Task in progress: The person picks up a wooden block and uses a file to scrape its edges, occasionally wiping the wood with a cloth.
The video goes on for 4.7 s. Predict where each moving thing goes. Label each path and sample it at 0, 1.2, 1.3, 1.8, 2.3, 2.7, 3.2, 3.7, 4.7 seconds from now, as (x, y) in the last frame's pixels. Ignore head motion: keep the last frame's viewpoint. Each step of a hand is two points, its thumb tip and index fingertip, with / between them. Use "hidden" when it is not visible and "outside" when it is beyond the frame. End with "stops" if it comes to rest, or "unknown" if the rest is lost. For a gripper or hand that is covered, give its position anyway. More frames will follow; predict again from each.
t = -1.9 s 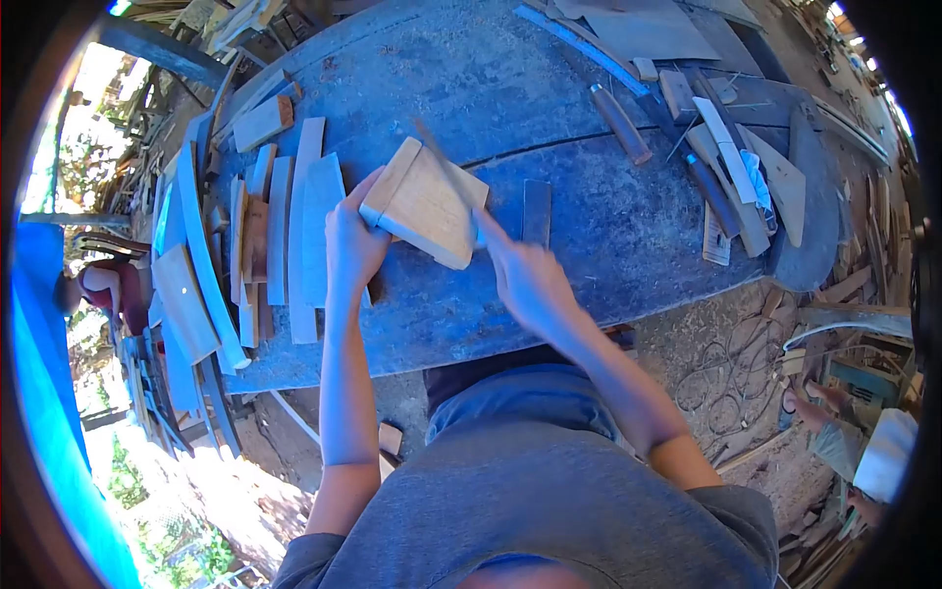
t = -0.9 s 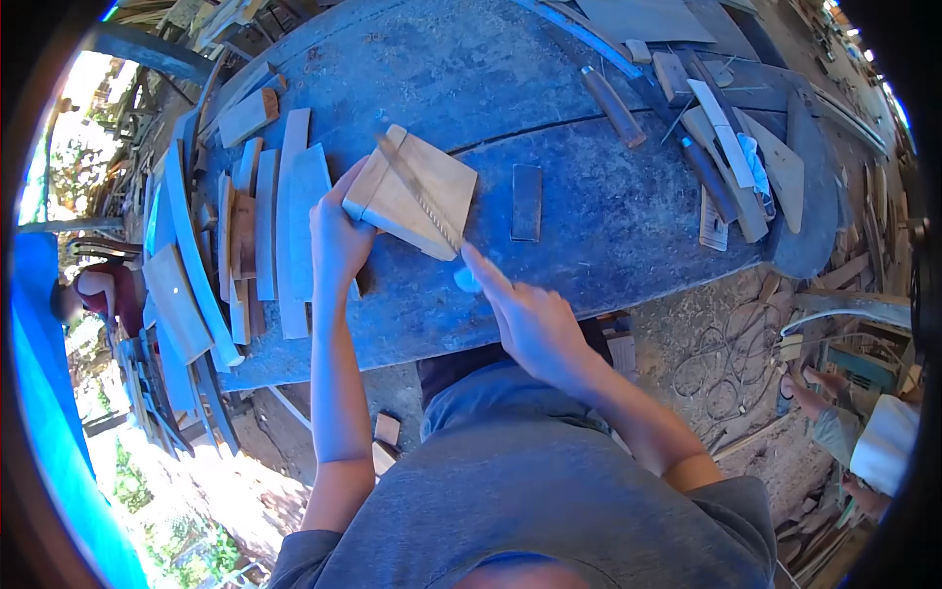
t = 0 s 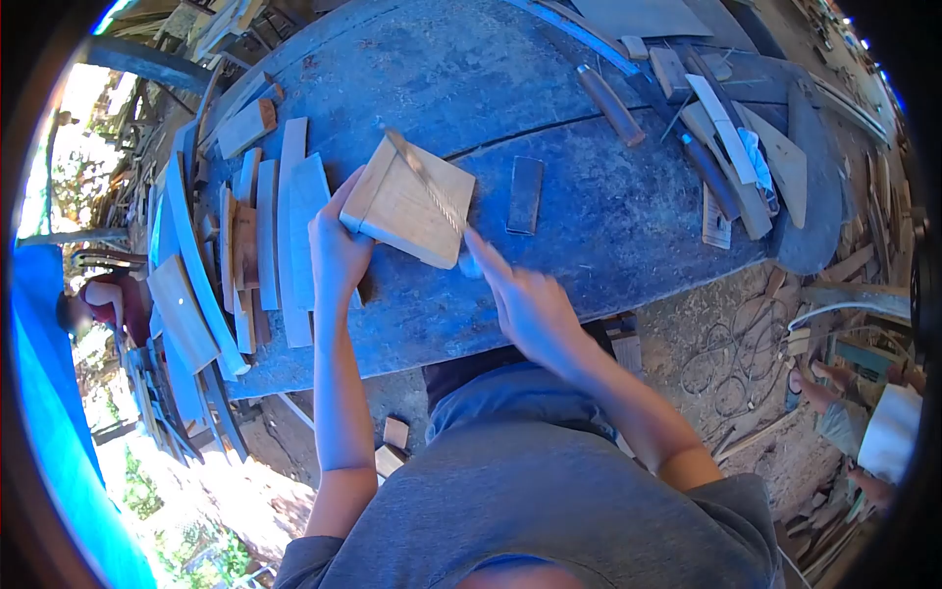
angled wooden block: (411, 199) (415, 219) (416, 219) (433, 226) (419, 212) (414, 178) (421, 203) (422, 191) (423, 194)
metal file with cloth-wrapped handle: (440, 202) (453, 151) (470, 183) (498, 174) (505, 163) (481, 232) (435, 194) (445, 203) (442, 204)
left hand: (382, 211)/(369, 170) (389, 237)/(362, 191) (388, 242)/(355, 201) (376, 211)/(343, 159) (402, 189)/(374, 190) (423, 217)/(392, 223) (384, 169)/(350, 161) (391, 164)/(383, 143) (388, 172)/(383, 150)
right hand: (496, 284)/(481, 236) (498, 213)/(488, 173) (491, 222)/(496, 186) (500, 251)/(495, 230) (508, 255)/(504, 227) (493, 263)/(494, 225) (469, 271)/(467, 226) (472, 259)/(461, 221) (479, 280)/(468, 240)

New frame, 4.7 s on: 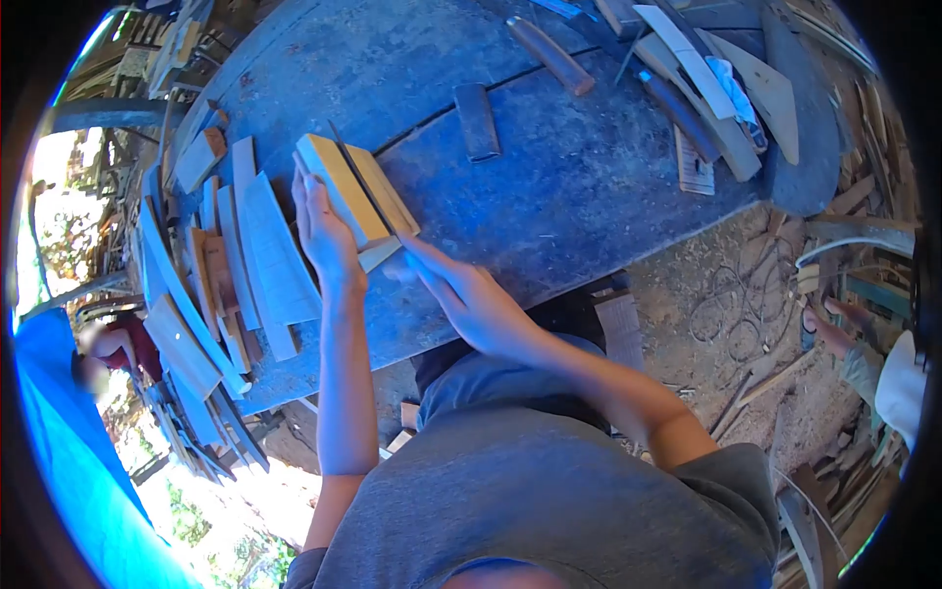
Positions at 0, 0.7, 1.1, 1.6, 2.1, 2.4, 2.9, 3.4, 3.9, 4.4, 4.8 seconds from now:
metal file with cloth-wrapped handle: (372, 203) (366, 229) (362, 224) (364, 206) (366, 165) (361, 155) (373, 186) (361, 185) (355, 208) (341, 203) (353, 200)
right hand: (425, 274)/(407, 234) (432, 314)/(408, 266) (424, 302)/(400, 249) (422, 268)/(401, 234) (399, 213)/(384, 182) (408, 209)/(395, 184) (408, 235)/(391, 204) (410, 248)/(392, 207) (418, 288)/(395, 241) (413, 287)/(385, 234) (415, 268)/(397, 217)

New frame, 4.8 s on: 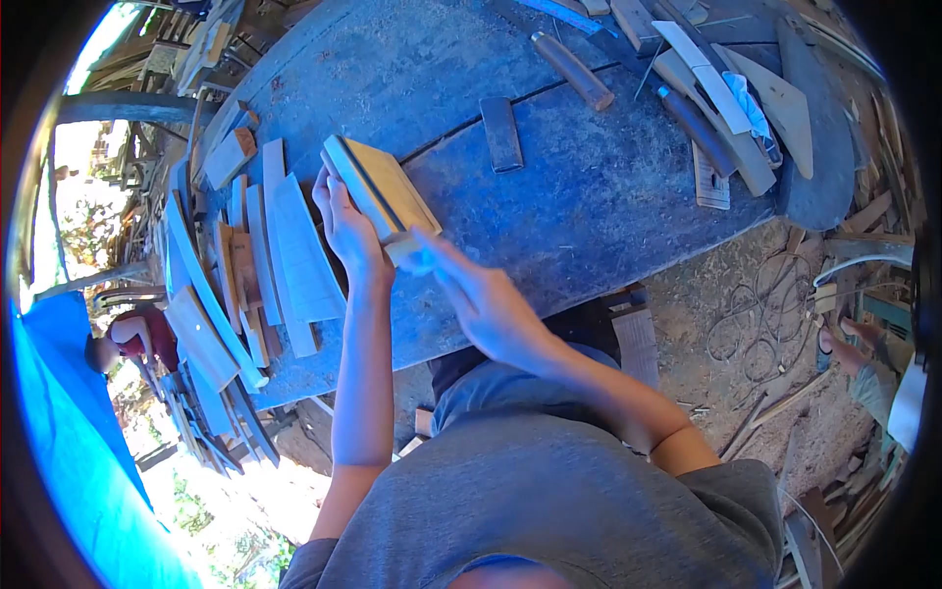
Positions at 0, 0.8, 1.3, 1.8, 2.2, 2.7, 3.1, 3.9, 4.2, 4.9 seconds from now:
angled wooden block: (381, 193) (378, 194) (380, 194) (378, 194) (376, 194) (378, 193) (310, 213) (379, 222) (382, 216) (366, 177)
metal file with cloth-wrapped handle: (381, 203) (395, 194) (391, 209) (392, 199) (390, 186) (458, 162) (514, 103) (516, 87) (523, 86) (518, 93)
left hand: (331, 181)/(333, 161) (331, 178)/(334, 160) (331, 182)/(332, 161) (332, 182)/(334, 162) (332, 181)/(333, 163) (412, 207)/(327, 209) (264, 222)/(255, 212) (299, 211)/(335, 195) (302, 198)/(339, 185) (357, 184)/(312, 153)
right hand: (438, 271)/(423, 222) (438, 255)/(422, 217) (445, 282)/(428, 244) (435, 257)/(419, 221) (429, 242)/(413, 208) (499, 210)/(494, 165) (550, 184)/(551, 141) stops

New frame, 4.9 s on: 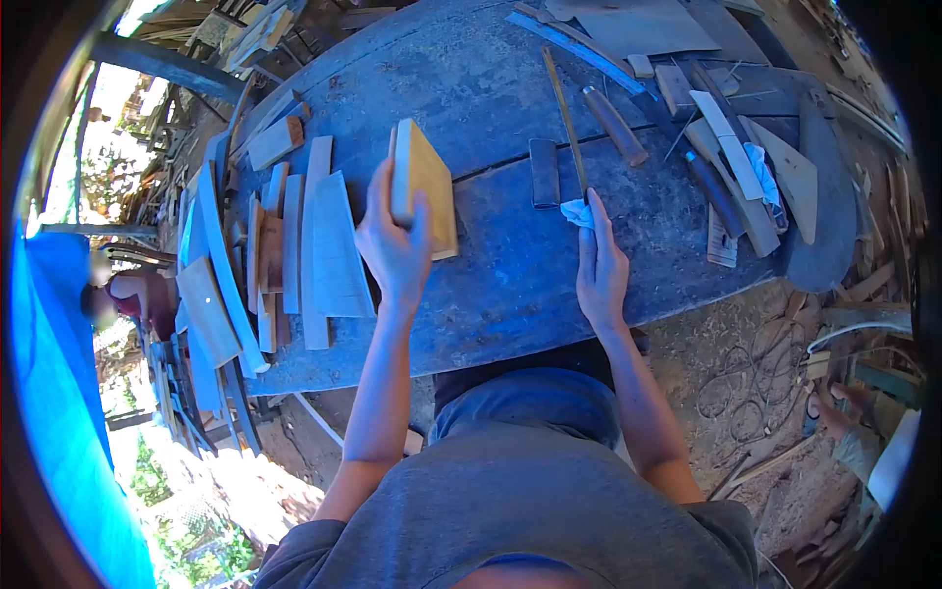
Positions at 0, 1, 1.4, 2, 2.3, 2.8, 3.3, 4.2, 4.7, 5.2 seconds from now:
angled wooden block: (422, 188) (423, 201) (423, 203) (413, 216) (413, 216) (413, 216) (413, 216) (413, 216) (413, 216) (433, 200)
metal file with cloth-wrapped handle: (570, 140) (449, 201) (453, 214) (598, 171) (672, 164) (662, 156) (659, 158) (628, 211) (611, 222) (624, 227)
wide tapered wooden board: (339, 249) (339, 249) (339, 249) (339, 249) (339, 249) (339, 249) (339, 249) (287, 242) (275, 252) (282, 256)
left hand: (416, 193)/(381, 154) (389, 171)/(393, 158) (384, 165)/(391, 152) (354, 279)/(347, 249) (353, 282)/(354, 255) (365, 292)/(368, 272) (378, 292)/(372, 264) (278, 297)/(268, 237) (293, 284)/(258, 230) (435, 199)/(426, 135)
right hand: (585, 229)/(596, 190) (461, 247)/(456, 213) (461, 230)/(455, 212) (622, 255)/(622, 220) (649, 246)/(665, 211) (633, 236)/(651, 206) (630, 238)/(651, 206) (590, 288)/(608, 258) (565, 290)/(588, 266) (565, 294)/(599, 278)

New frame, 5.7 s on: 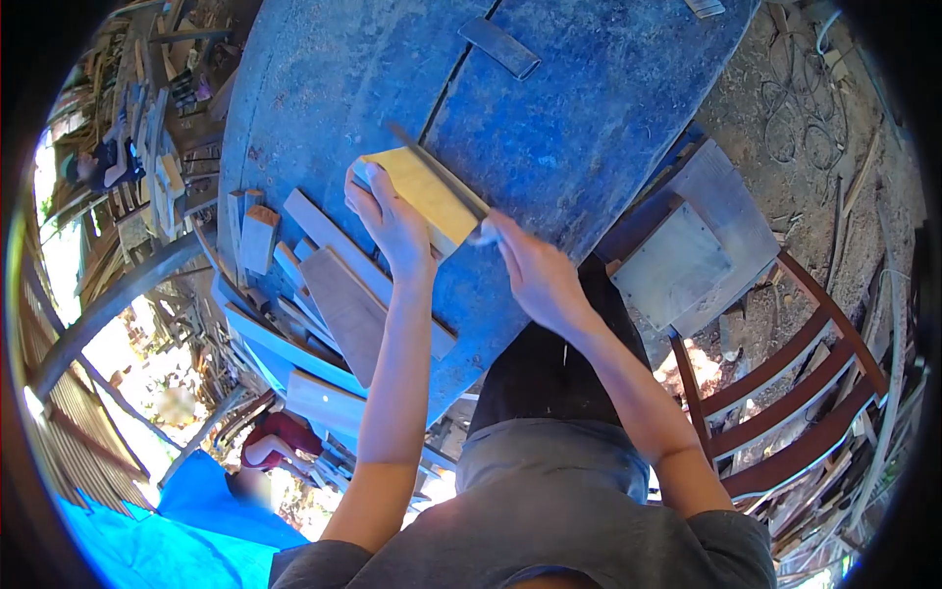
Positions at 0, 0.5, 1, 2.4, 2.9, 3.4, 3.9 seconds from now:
angled wooden block: (427, 196) (402, 234) (396, 239) (398, 235) (400, 234) (394, 236) (392, 238)
metal file with cloth-wrapped handle: (446, 181) (416, 229) (404, 266) (407, 264) (403, 268) (409, 295) (419, 237)
left hand: (369, 169)/(369, 160) (338, 230)/(340, 208) (332, 238)/(332, 216) stops
right hand: (508, 247)/(493, 210) (464, 280)/(446, 246) (467, 316)/(444, 288) (462, 315)/(440, 285) (463, 324)/(440, 292) (460, 343)/(428, 310) (458, 267)/(436, 238)

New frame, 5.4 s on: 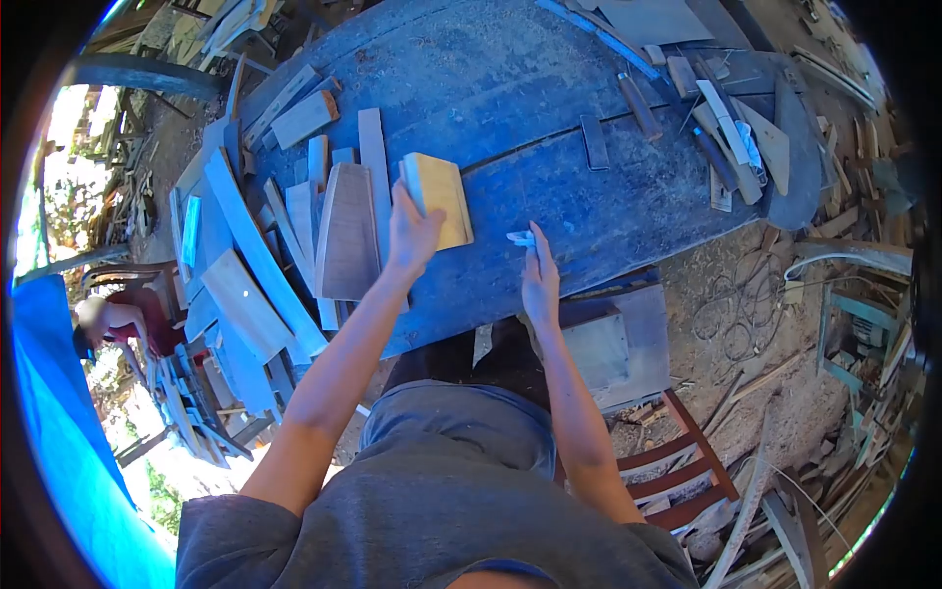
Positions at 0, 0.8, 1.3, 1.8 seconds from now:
metal file with cloth-wrapped handle: (523, 218) (513, 216) (465, 199) (460, 202)
left hand: (445, 207)/(412, 174) (457, 218)/(423, 170) (439, 170)/(436, 155) (437, 169)/(433, 150)
right hand: (530, 249)/(532, 225) (521, 239)/(525, 218) (472, 234)/(472, 207) (469, 232)/(470, 206)

